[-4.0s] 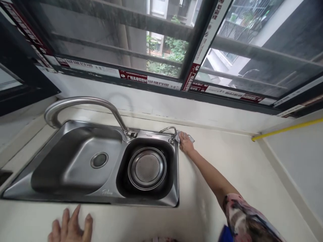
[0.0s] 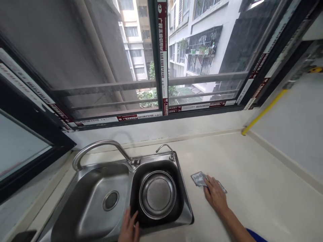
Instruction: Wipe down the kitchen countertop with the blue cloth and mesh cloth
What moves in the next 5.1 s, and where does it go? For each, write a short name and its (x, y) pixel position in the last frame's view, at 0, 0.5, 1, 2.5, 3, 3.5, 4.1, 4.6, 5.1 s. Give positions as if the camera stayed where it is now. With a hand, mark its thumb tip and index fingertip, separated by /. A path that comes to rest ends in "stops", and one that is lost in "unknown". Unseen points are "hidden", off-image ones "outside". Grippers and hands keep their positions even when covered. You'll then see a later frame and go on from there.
silver-grey mesh cloth: (203, 180) (201, 154) (206, 131) (173, 144) (202, 138) (190, 140) (181, 141) (176, 143) (159, 144)
left hand: (139, 217)/(142, 206) (153, 150)/(154, 152) (155, 145)/(152, 150) unknown
right hand: (206, 187)/(203, 179) (209, 158)/(205, 155) (206, 133)/(206, 130) (175, 144)/(175, 143) (206, 138)/(205, 137) (192, 142)/(191, 141) (185, 142)/(184, 144) (179, 144)/(177, 146) (164, 147)/(164, 147)

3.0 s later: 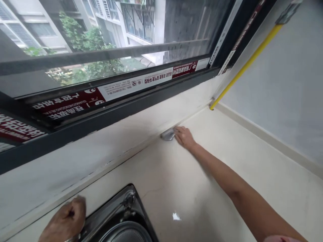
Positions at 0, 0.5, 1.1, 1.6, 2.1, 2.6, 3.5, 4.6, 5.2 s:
silver-grey mesh cloth: (170, 134) (153, 147) (140, 157) (130, 164) (93, 189) (179, 142) (132, 170) (109, 169) (167, 129)
right hand: (175, 134)/(173, 132) (158, 150)/(156, 148) (147, 157)/(145, 159) (136, 165)/(134, 168) (108, 187)/(108, 187) (184, 153)/(178, 148) (142, 167)/(134, 166) (118, 166)/(119, 169) (169, 131)/(167, 133)

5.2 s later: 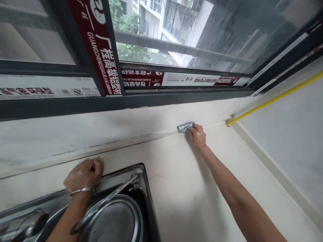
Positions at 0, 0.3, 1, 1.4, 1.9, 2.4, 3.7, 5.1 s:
silver-grey mesh cloth: (186, 127) (160, 133) (92, 149) (135, 144) (74, 155) (135, 143) (144, 147) (176, 177)
left hand: (96, 159)/(93, 170) (96, 159)/(95, 169) (96, 162)/(97, 170) (96, 163)/(99, 171) (96, 168)/(99, 174) (95, 166)/(98, 173) (96, 166)/(99, 172) outside
right hand: (188, 130)/(185, 131) (167, 135)/(164, 137) (104, 151)/(106, 152) (139, 144)/(140, 145) (87, 158)/(91, 158) (138, 144)/(140, 144) (145, 150)/(145, 150) (181, 189)/(173, 184)

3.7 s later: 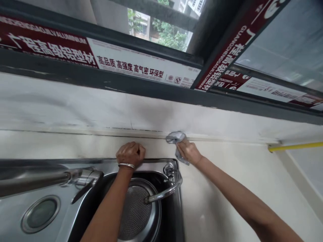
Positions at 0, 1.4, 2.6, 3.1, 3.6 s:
silver-grey mesh cloth: (178, 142) (206, 182) (121, 225) (138, 143) (101, 145)
left hand: (139, 145)/(139, 151) outside (70, 230)/(67, 211) (79, 214)/(76, 200) (81, 213)/(76, 200)
right hand: (179, 145)/(177, 146) (209, 197)/(201, 188) (126, 220)/(127, 204) (131, 154)/(133, 141) (105, 155)/(95, 143)

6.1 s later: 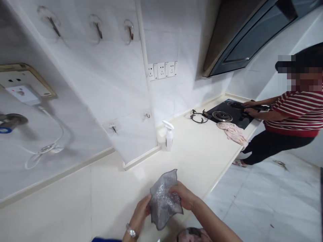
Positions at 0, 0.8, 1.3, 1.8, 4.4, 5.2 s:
silver-grey mesh cloth: (165, 198) (155, 192) (162, 188) (167, 199) (169, 174) (182, 168)
left hand: (152, 195)/(157, 199) (144, 195)/(146, 195) (143, 192)/(146, 196) (153, 191)/(150, 192) (141, 196)/(131, 190) (141, 195)/(131, 189)
right hand: (169, 192)/(168, 187) (164, 187)/(162, 188) (174, 176)/(169, 172) (171, 183)/(174, 187) (172, 165)/(172, 156) (183, 177)/(179, 166)

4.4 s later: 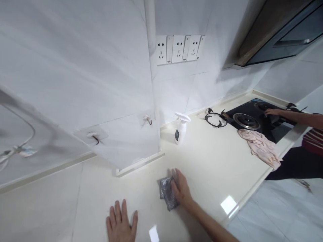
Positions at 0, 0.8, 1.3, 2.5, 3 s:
silver-grey mesh cloth: (169, 191) (187, 185) (186, 182) (164, 141) (158, 134)
left hand: (132, 213)/(123, 202) (132, 212)/(122, 200) (134, 185)/(127, 177) (139, 180)/(130, 174) unknown
right hand: (174, 178)/(176, 167) (186, 195)/(183, 182) (184, 194)/(182, 181) (165, 147)/(163, 139) (160, 139)/(156, 133)

